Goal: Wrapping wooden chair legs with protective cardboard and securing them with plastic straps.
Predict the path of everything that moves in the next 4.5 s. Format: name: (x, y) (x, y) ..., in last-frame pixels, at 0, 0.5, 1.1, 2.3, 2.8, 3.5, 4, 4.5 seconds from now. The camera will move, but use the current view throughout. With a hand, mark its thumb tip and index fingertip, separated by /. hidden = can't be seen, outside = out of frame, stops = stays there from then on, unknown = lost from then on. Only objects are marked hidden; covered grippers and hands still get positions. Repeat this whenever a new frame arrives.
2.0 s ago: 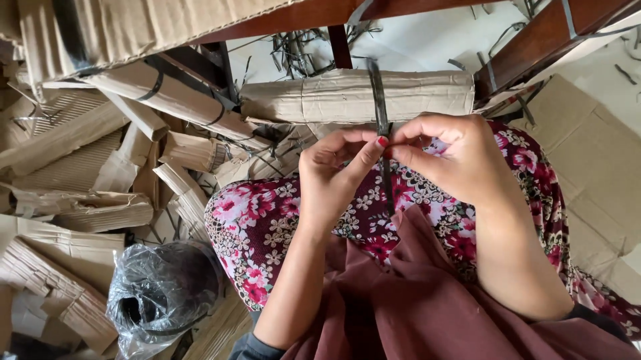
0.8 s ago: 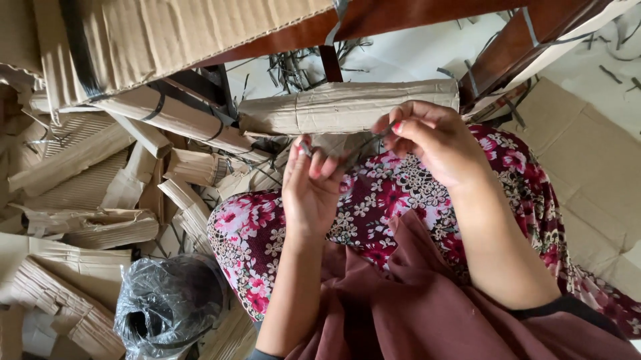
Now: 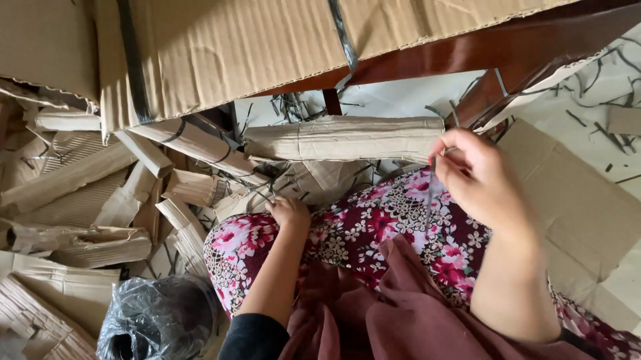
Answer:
thin black plastic strap: (433, 175) (349, 151) (349, 162) (352, 137) (355, 139) (359, 139) (363, 139) (359, 157)
left hand: (297, 206)/(285, 203) (334, 180)/(343, 166) (342, 180)/(352, 179) (327, 166)/(328, 158) (351, 171)/(355, 169) (345, 178)/(350, 177) (355, 195)/(361, 201) (357, 184)/(365, 189)
right hand: (437, 168)/(432, 158) (353, 136)/(352, 139) (356, 128)/(345, 127) (345, 156)/(360, 137) (348, 157)/(362, 134) (361, 161)/(362, 131) (358, 152)/(354, 118) (366, 141)/(359, 133)

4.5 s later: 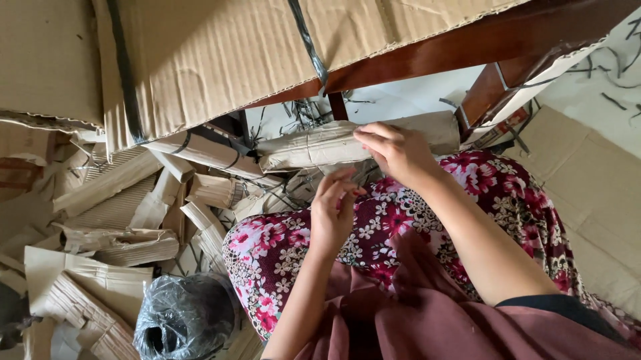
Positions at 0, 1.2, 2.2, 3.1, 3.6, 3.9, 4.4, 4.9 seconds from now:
thin black plastic strap: (357, 160) (349, 140) (341, 144) (351, 137) (354, 139) (355, 145) (353, 143) (356, 153)
left hand: (354, 187)/(362, 192) (339, 140)/(338, 120) (345, 146)/(348, 136) (339, 145)/(343, 136) (344, 145)/(356, 141) (361, 152)/(362, 152) (343, 166)/(353, 175) (361, 195)/(363, 206)
right hand: (365, 143)/(357, 135) (357, 152)/(354, 152) (345, 143)/(342, 147) (362, 137)/(358, 142) (358, 137)/(368, 153) (354, 139)/(361, 146) (355, 118)/(358, 118) (354, 117)/(354, 120)

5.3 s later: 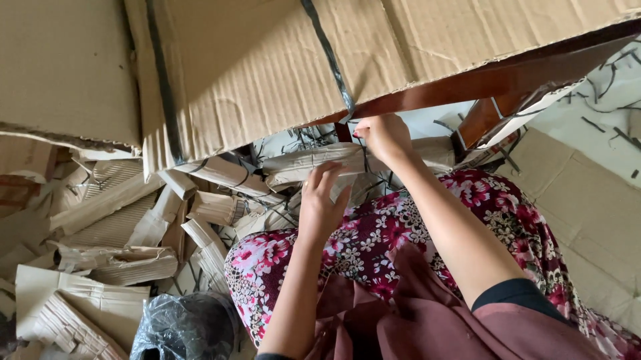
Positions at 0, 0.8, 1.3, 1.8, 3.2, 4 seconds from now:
thin black plastic strap: (365, 159) (367, 165) (359, 152) (358, 147) (354, 154) (364, 157)
left hand: (348, 188)/(346, 167) (355, 154)/(360, 151) (348, 152)/(354, 156) (354, 151)/(357, 152) (350, 155)/(350, 149) (358, 159)/(363, 156)
right hand: (359, 132)/(359, 137) (358, 126)/(366, 135) (365, 122)/(366, 128) (357, 131)/(360, 138) (377, 147)/(367, 157) (371, 154)/(372, 157)

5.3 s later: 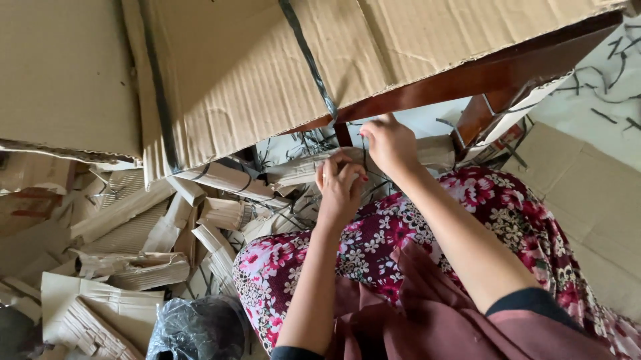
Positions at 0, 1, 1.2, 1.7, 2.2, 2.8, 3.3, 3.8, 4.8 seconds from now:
scissors with black and orange handles: hidden (395, 198) (387, 200) (378, 215) (402, 234) (380, 202) (377, 203) (371, 222) (358, 200)
left hand: (366, 174)/(362, 176) (376, 260)/(371, 257) (377, 260)/(370, 258) (359, 253)/(358, 240) (363, 159)/(352, 151) (351, 158)/(344, 161) (336, 162)/(337, 165) (362, 239)/(363, 241) (358, 260)/(363, 260)
right hand: (368, 131)/(368, 130) (377, 219)/(377, 220) (370, 210)/(369, 209) (392, 235)/(395, 227) (440, 279)/(422, 279) (416, 203)/(382, 242) (393, 206)/(386, 235) (391, 239)/(403, 237) (333, 232)/(334, 220)

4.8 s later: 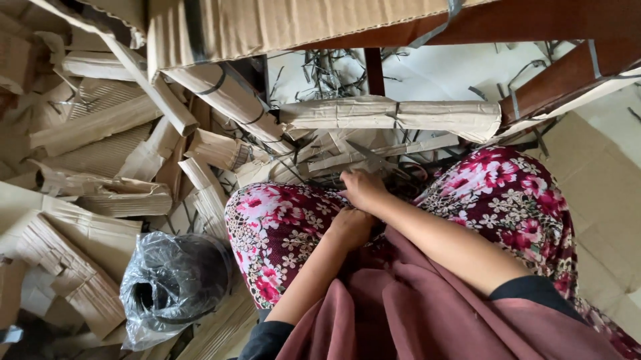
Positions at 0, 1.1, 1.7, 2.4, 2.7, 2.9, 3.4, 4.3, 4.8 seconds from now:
thin black plastic strap: (346, 176) (342, 164) (357, 159) (352, 135) (348, 139) (348, 141) (343, 132) (346, 124) (350, 130)
left hand: (365, 226)/(369, 227) (324, 150)/(337, 149) (360, 172)/(350, 127) (353, 166)/(359, 158) (351, 161)/(356, 152) (350, 163)/(350, 152) (347, 160)/(345, 154) (338, 145)/(322, 133) (338, 148)/(343, 152)
right hand: (342, 194)/(345, 182) (371, 226)/(364, 217) (353, 162)/(357, 164) (344, 103)/(343, 98) (334, 97)/(315, 90) (336, 108)/(325, 80) (331, 138)/(334, 102) (352, 152)/(345, 112) (345, 133)/(328, 101)

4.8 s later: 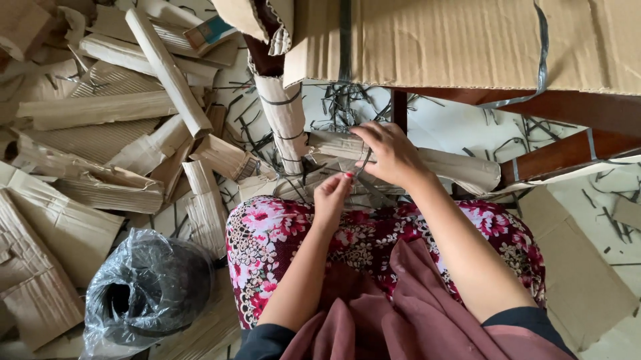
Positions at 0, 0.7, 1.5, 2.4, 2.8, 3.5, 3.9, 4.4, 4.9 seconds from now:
thin black plastic strap: (365, 160) (376, 161) (338, 161) (339, 154) (336, 154) (339, 158) (337, 156) (332, 157) (341, 167)
left hand: (349, 174)/(352, 179) (370, 182)/(375, 186) (287, 176)/(292, 179) (328, 177)/(331, 173) (323, 169)/(328, 165) (330, 161)/(338, 153) (336, 163)/(318, 142) (332, 170)/(306, 144) (348, 175)/(336, 162)
right hand: (359, 161)/(353, 128) (383, 171)/(378, 172) (352, 142)/(341, 146) (344, 157)/(343, 160) (342, 158)/(340, 164) (345, 165)/(343, 170) (342, 154)/(340, 155) (345, 152)/(342, 159) (337, 154)/(343, 164)

